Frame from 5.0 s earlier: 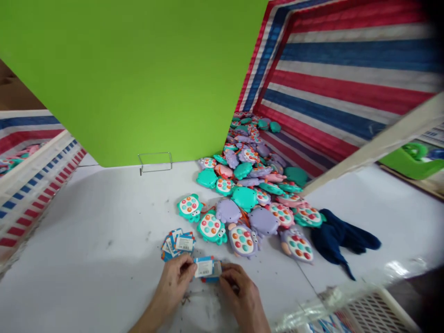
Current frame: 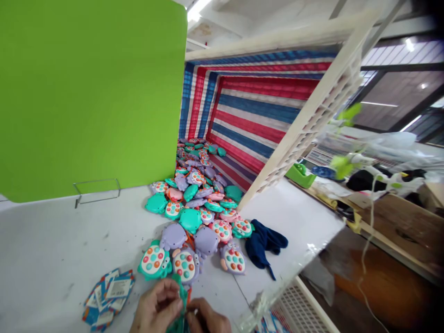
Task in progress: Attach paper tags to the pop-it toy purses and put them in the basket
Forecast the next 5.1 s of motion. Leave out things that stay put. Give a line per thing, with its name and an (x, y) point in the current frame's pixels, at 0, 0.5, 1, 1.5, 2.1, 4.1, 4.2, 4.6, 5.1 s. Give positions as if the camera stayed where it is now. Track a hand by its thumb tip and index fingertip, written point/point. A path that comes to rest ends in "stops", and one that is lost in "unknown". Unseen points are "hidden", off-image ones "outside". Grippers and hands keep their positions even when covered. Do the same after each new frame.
teal turtle pop-it purse: (180, 313) (179, 305) outside outside outside hidden hidden hidden hidden
blue and white paper tag: (178, 328) (186, 325) hidden hidden outside hidden hidden hidden hidden
left hand: (183, 299)/(180, 294) (179, 292)/(178, 303) (187, 301)/(185, 309) (191, 306)/(192, 309) (189, 307)/(191, 315) unknown

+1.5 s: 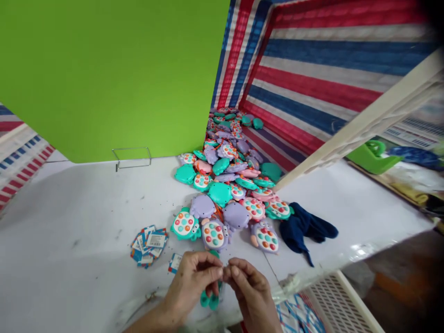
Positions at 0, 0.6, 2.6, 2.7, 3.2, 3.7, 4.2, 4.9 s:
right hand: (233, 267)/(229, 263) (227, 271)/(223, 273) unknown

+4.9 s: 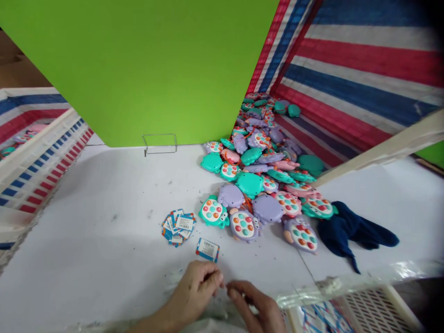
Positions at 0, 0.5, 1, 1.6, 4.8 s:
purple pop-it purse: (230, 195) (230, 195) (230, 195) (230, 195) (244, 252)
blue and white paper tag: (207, 250) (207, 250) (212, 255) (209, 253) (266, 281)
left hand: (223, 274)/(224, 293) (224, 291)/(230, 308) (205, 256)/(216, 249) (209, 250)/(204, 260) (258, 227)/(251, 233)

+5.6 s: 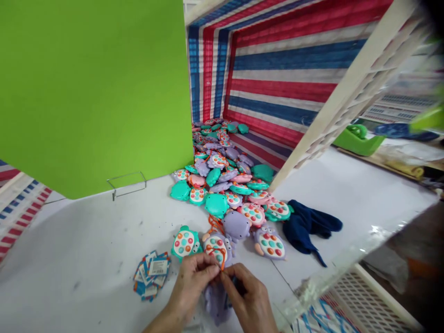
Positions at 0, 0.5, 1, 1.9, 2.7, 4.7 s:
purple pop-it purse: (218, 301) (210, 294) (199, 291) (204, 298) (207, 299) outside
blue and white paper tag: (223, 291) (216, 278) (202, 261) hidden hidden hidden
left hand: (222, 269)/(221, 269) (205, 255)/(206, 263) (191, 250)/(191, 258) (209, 267)/(210, 274) (210, 268)/(213, 277) outside/(157, 326)
right hand: (222, 274)/(220, 285) (230, 278)/(220, 277) (233, 269)/(233, 282) (215, 262)/(214, 266) (212, 264)/(210, 261) (212, 324)/(212, 322)

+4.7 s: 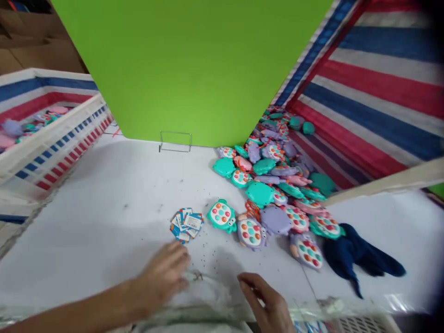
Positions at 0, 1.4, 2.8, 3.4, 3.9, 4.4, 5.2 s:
blue and white paper tag: (193, 222) (193, 222) (193, 219) (208, 234) (210, 239) (218, 251) (235, 284)
thin clear plastic tag fastener: hidden (210, 248) (217, 256) hidden hidden hidden hidden
left hand: (190, 274)/(193, 261) (222, 257)/(219, 281) (189, 223)/(192, 227) (205, 245)/(198, 250) (208, 247)/(206, 256) (217, 245)/(220, 249) (244, 253)/(241, 265)
right hand: (243, 283)/(239, 282) (233, 269)/(223, 264) (219, 255)/(219, 270) (213, 237)/(218, 254) (216, 244)/(221, 255) (219, 249)/(225, 264) (239, 265)/(236, 281)

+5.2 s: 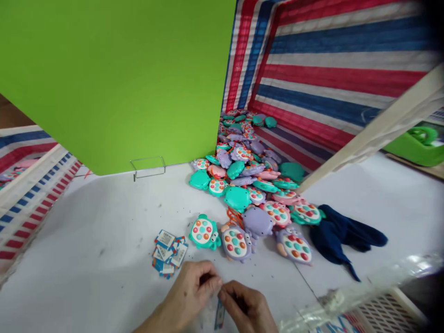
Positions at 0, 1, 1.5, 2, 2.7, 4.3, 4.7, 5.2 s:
teal pop-it purse: (237, 199) (237, 199) (237, 198) (236, 207) (250, 283) (233, 291) (231, 295) (229, 300)
blue and white paper tag: (220, 314) hidden hidden (270, 273) (260, 284) hidden hidden hidden
left hand: (220, 276)/(219, 290) (231, 203)/(230, 205) (231, 201)/(229, 204) (228, 199)/(230, 202) (247, 264)/(252, 276) (243, 267)/(240, 285) (246, 273)/(251, 287) (242, 277)/(249, 291)

